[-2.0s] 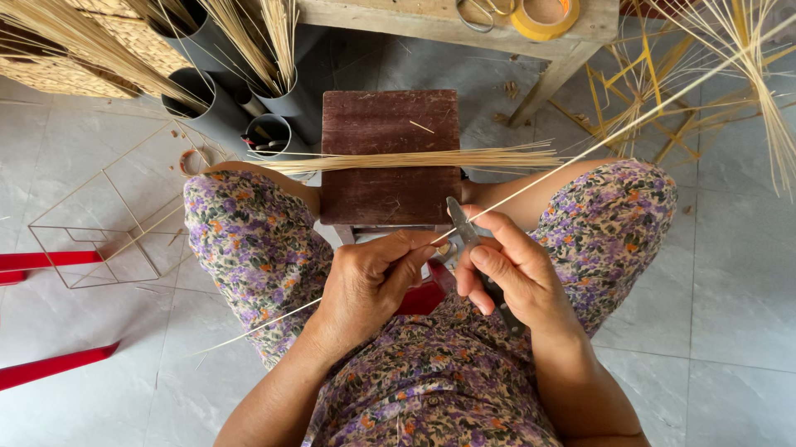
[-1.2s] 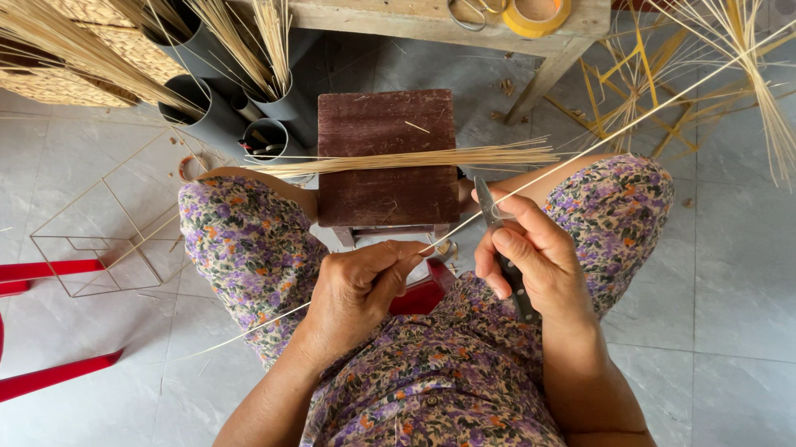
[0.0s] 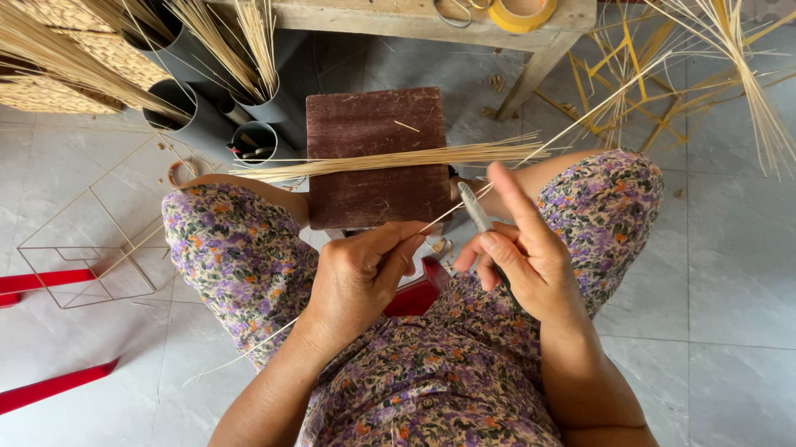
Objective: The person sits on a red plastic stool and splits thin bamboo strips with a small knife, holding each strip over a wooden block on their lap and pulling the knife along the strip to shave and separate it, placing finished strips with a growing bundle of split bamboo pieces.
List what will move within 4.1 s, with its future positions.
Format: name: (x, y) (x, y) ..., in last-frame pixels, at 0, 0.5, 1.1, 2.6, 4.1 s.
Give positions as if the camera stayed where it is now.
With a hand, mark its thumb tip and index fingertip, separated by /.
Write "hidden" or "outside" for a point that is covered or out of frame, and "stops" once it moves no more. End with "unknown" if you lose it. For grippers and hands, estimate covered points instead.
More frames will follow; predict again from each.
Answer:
small black-handled knife: (488, 236) (686, 219) (510, 240) (554, 223) (542, 221)
thin bamboo strip: (442, 217) (429, 228) (436, 230) (423, 231) (435, 226)
left hand: (419, 244)/(426, 224) (396, 252)/(405, 242) (394, 260)/(404, 249) (382, 255)/(389, 248) (396, 251)/(403, 242)
right hand: (487, 236)/(500, 170) (714, 178)/(760, 133) (505, 221)/(492, 178) (555, 202)/(564, 155) (540, 203)/(530, 162)

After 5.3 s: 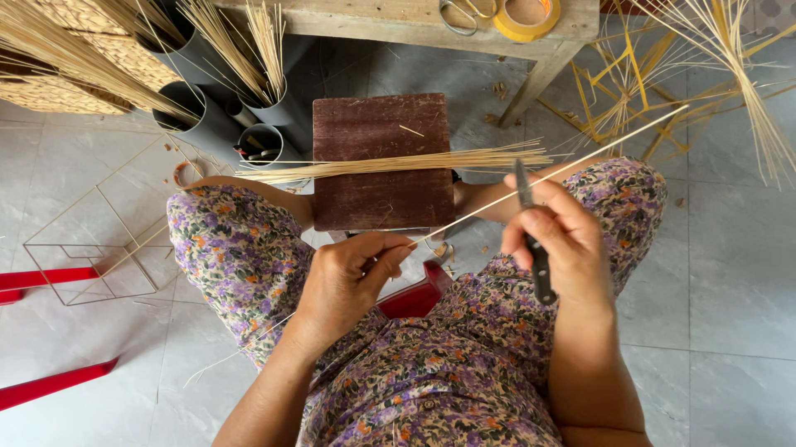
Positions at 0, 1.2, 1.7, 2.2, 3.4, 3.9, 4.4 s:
small black-handled knife: (532, 231) (557, 221) (632, 210) (694, 212) (505, 248) (535, 227) (505, 240)
thin bamboo strip: (442, 228) (451, 227) (459, 233) (446, 237) (456, 219) (466, 219) (467, 217)
left hand: (406, 251)/(408, 244) (400, 255)/(401, 244) (396, 264)/(399, 251) (381, 265)/(386, 256) (390, 255)/(391, 246) (393, 259)/(396, 251) (395, 260)/(398, 251)
right hand: (526, 212)/(512, 181) (557, 199)/(546, 168) (644, 186)/(641, 159) (717, 185)/(724, 163) (501, 229)/(482, 201) (534, 206)/(519, 177) (501, 222)/(484, 192)

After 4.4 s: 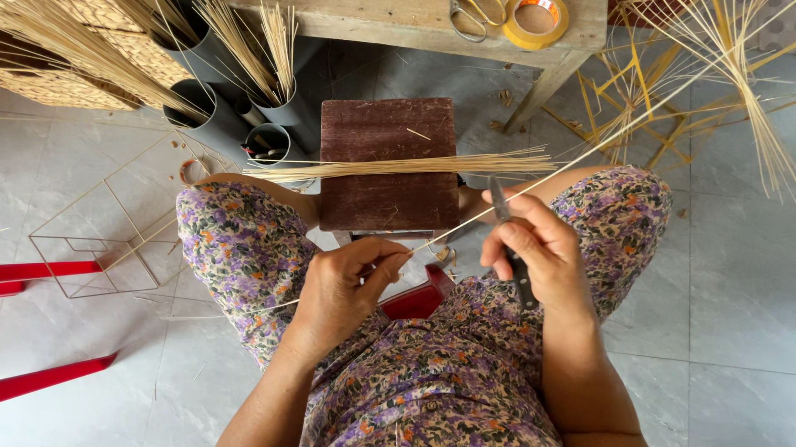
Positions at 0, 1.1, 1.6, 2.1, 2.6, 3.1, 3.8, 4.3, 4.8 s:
small black-handled knife: (510, 243) (506, 242) (508, 238) (485, 253) (495, 250) (497, 247) (536, 222) (514, 231) (492, 242)
thin bamboo strip: (473, 220) (497, 205) (495, 199) (504, 193) (506, 190) (509, 188) (514, 187) (521, 177) (516, 171)
left hand: (400, 260)/(403, 251) (408, 256)/(415, 243) (407, 256)/(411, 249) (415, 252)/(420, 241) (405, 256)/(408, 247) (409, 254)/(418, 240) (399, 254)/(403, 249) (396, 254)/(397, 249) (395, 254)/(396, 249)
right hand: (506, 225)/(490, 196) (502, 224)/(485, 194) (504, 218)/(486, 195) (476, 238)/(458, 209) (487, 231)/(468, 205) (488, 229)/(473, 202) (535, 198)/(522, 168) (509, 206)/(494, 179) (484, 220)/(466, 196)

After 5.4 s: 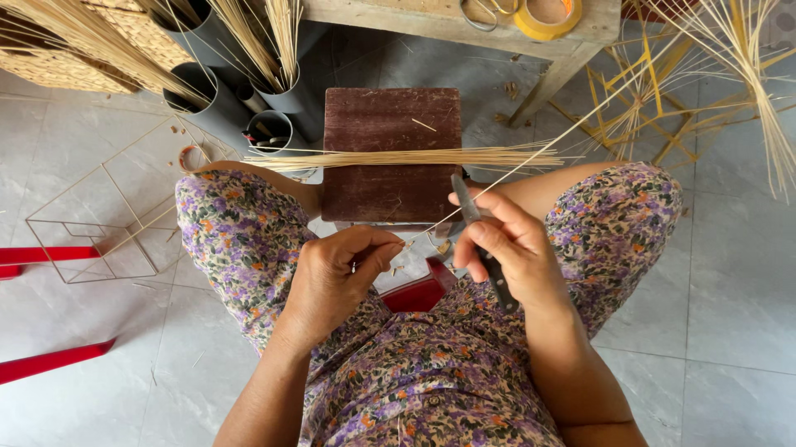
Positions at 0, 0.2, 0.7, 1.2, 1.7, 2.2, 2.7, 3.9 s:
small black-handled knife: (483, 245) (501, 233) (523, 228) (477, 256) (471, 254) (485, 259) (506, 240) (631, 178)
thin bamboo strip: (535, 155) (534, 165) (560, 156) (509, 176) (507, 172) (486, 182) (496, 174) (448, 184)
left hand: (393, 250)/(394, 242) (379, 253)/(383, 244) (335, 245)/(329, 219) (437, 243)/(442, 224) (427, 240)/(431, 225) (417, 249)/(424, 232) (401, 260)/(408, 248) (277, 298)/(278, 280)
right hand: (475, 227)/(456, 198) (495, 210)/(477, 185) (520, 206)/(505, 178) (469, 241)/(452, 207) (464, 249)/(488, 201) (481, 242)/(471, 199) (500, 218)/(500, 177) (653, 148)/(689, 118)

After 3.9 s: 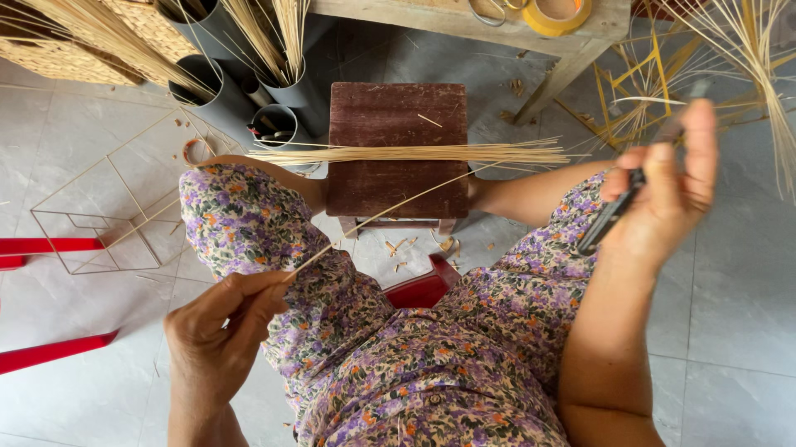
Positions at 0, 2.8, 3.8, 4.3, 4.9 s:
small black-handled knife: (638, 176) (578, 98) (567, 99) (601, 99) (611, 158)
right hand: (661, 146)/(699, 116) (554, 82)/(541, 76) (542, 82)/(529, 76) (606, 53)/(579, 67) (668, 121)/(600, 120)

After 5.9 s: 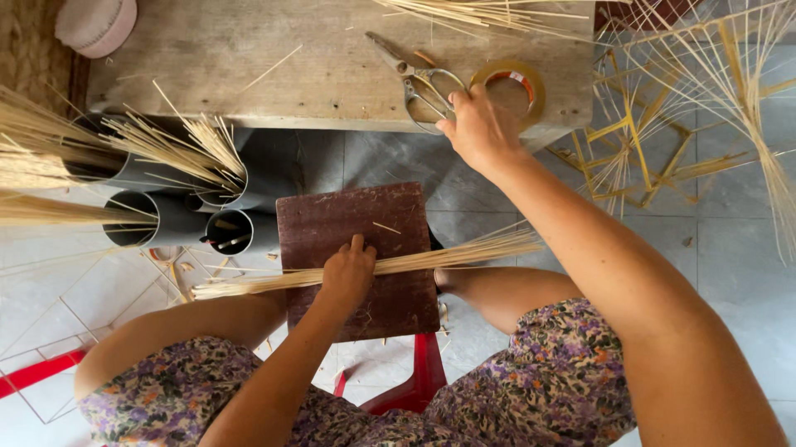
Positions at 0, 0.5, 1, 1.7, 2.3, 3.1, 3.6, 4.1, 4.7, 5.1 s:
small black-handled knife: hidden hidden hidden (581, 144) (534, 286) (615, 345) (646, 332) (505, 333) (536, 328) (569, 331)
long pale bamboo strip: hidden hidden hidden (408, 225) (433, 247) (447, 334) (440, 284) (483, 298) (532, 270) (571, 269)
metal scissors: (417, 79) (417, 75) (511, 69) (513, 86) stops
left hand: (368, 261)/(371, 251) (372, 254)/(372, 252) (375, 246)/(375, 246) (380, 218)/(380, 221) (421, 251)/(430, 242) (329, 386)/(331, 365) (344, 301)/(359, 302) (380, 310)/(390, 307) (265, 253)/(280, 247) (254, 262)/(273, 254)
right hand: (431, 121)/(450, 93) (437, 98)/(459, 85) (512, 94)/(540, 90) (536, 108)/(533, 105) (519, 254)/(517, 227) (634, 309)/(617, 300) (672, 295)/(656, 265) (484, 301)/(472, 294) (518, 292)/(507, 288) (559, 291)/(550, 284)

